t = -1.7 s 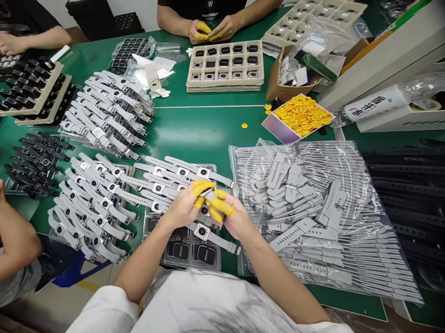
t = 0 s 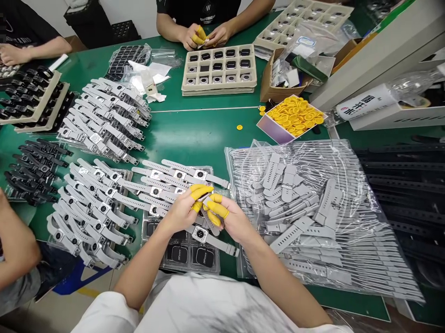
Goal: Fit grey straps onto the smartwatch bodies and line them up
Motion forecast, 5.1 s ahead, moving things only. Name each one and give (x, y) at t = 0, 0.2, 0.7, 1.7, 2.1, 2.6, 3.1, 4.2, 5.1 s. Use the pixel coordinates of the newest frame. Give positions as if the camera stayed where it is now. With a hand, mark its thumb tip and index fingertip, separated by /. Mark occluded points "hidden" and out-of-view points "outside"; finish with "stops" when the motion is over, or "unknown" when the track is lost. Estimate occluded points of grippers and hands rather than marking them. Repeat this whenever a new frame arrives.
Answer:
smartwatch with silver case: (204, 196) (204, 197) (204, 201) (176, 231) stops
smartwatch with silver case: hidden hidden hidden (152, 252) (153, 240) (153, 230) (130, 221) (205, 191) (206, 192)
grey watch strap pair: (208, 205) (207, 206) (207, 207) (189, 236) (192, 242) stops
grey watch strap pair: hidden hidden hidden hidden hidden (328, 198) (408, 227) (212, 199) (210, 198)
left hand: (198, 201)/(214, 189) (201, 201)/(214, 188) (202, 205)/(215, 192) (153, 223)/(163, 222) (147, 236)/(151, 227) (147, 231)/(150, 230) (130, 230)/(133, 218) (197, 196)/(214, 183) (203, 198)/(213, 191)
right hand: (206, 201)/(208, 210) (208, 199)/(209, 208) (207, 200)/(210, 208) (200, 243)/(202, 246) (351, 193)/(360, 192) (322, 216)/(327, 213) outside/(433, 205) (208, 194)/(210, 197) (209, 192)/(212, 192)

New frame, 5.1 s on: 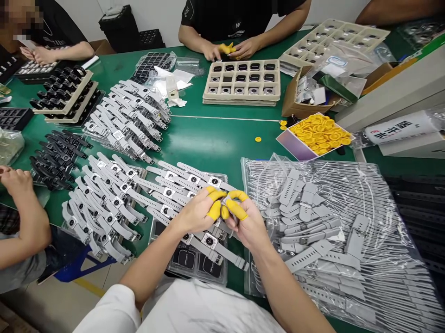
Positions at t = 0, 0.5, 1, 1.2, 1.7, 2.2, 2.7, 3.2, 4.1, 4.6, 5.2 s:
smartwatch with silver case: (222, 199) (223, 199) (221, 199) (221, 199) (218, 196) (221, 197) (219, 196) (166, 170) (219, 200) (215, 197) (161, 236)
grey watch strap pair: (226, 205) (226, 205) (225, 205) (224, 206) (229, 205) (227, 204) (228, 205) (195, 193) (222, 206) (223, 208) (175, 243)
left hand: (218, 204)/(229, 198) (218, 206)/(228, 199) (217, 207)/(226, 203) (217, 204)/(228, 202) (216, 201)/(223, 195) (219, 205)/(233, 193) (220, 204)/(227, 190) (176, 166)/(171, 167) (216, 203)/(231, 192) (217, 209)/(228, 189) (136, 222)/(144, 226)
right hand: (227, 199)/(228, 200) (227, 200)/(228, 200) (225, 200)/(227, 200) (224, 201)/(227, 200) (230, 198)/(228, 195) (229, 198)/(230, 196) (230, 198)/(229, 196) (216, 206)/(218, 209) (223, 203)/(225, 209) (222, 203)/(219, 206) (188, 247)/(184, 247)

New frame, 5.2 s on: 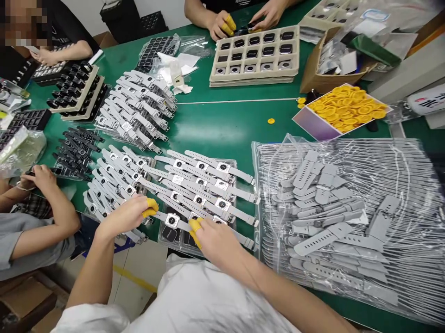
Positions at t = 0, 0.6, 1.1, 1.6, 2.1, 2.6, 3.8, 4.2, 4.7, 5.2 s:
smartwatch with silver case: (222, 245) (222, 245) (223, 213) (225, 174) (231, 182) (235, 182) (186, 158) (232, 187) stops
grey watch strap pair: hidden hidden (330, 171) (234, 189) (235, 188) (238, 188) (212, 185) (233, 194) (235, 194) (237, 194)
left hand: (148, 206)/(155, 210) (198, 248)/(210, 243) (218, 252)/(217, 250) (223, 184)/(230, 173) (223, 187)/(240, 176) (229, 187)/(242, 176) (195, 159)/(193, 156) (219, 190)/(241, 179) (226, 193)/(243, 180) (225, 193)/(241, 176)
right hand: (197, 229)/(194, 229) (328, 177)/(332, 174) (330, 164)/(341, 168) (235, 192)/(232, 193) (233, 190)/(232, 194) (240, 186)/(243, 195) (232, 191)/(231, 196) (228, 193)/(228, 200) (234, 189)/(235, 198) (233, 191)/(231, 196)

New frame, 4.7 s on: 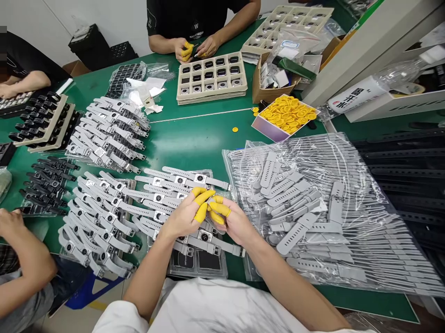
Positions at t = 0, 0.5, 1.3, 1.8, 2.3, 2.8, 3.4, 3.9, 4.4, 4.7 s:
smartwatch with silver case: (208, 202) (205, 199) (211, 262) stops
smartwatch with silver case: (184, 260) (184, 260) hidden hidden hidden (206, 187) (211, 192) stops
grey watch strap pair: (211, 207) (211, 208) (228, 272) stops
grey watch strap pair: hidden hidden hidden (301, 193) (312, 190) (235, 222) (217, 197) (216, 201) (220, 201) (215, 202)
left hand: (205, 207)/(217, 192) (202, 208)/(212, 189) (188, 252)/(190, 257) (182, 270)/(184, 263) unknown
right hand: (209, 203)/(213, 210) (208, 205)/(209, 209) (243, 277)/(249, 288) (293, 178)/(311, 173) (325, 163)/(350, 162) (223, 191)/(222, 204) (217, 196)/(219, 203) (214, 196)/(220, 204) (219, 194)/(221, 201) (214, 199)/(218, 206)

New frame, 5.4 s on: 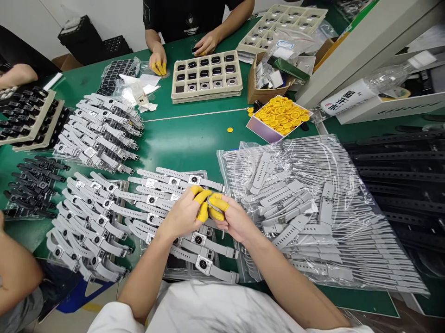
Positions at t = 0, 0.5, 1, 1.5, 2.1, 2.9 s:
smartwatch with silver case: (207, 200) (207, 199) (206, 199) (206, 199) (205, 203) (152, 178)
grey watch strap pair: (211, 205) (211, 205) (210, 205) (210, 205) (209, 207) (182, 195)
left hand: (204, 205)/(214, 192) (204, 204)/(214, 193) (203, 205)/(213, 194) (203, 204)/(214, 193) (200, 208)/(215, 196) (157, 175)/(157, 177)
right hand: (208, 199)/(212, 204) (208, 199)/(212, 205) (207, 199)/(210, 205) (209, 196)/(213, 206) (206, 199)/(211, 208) (203, 204)/(203, 217)

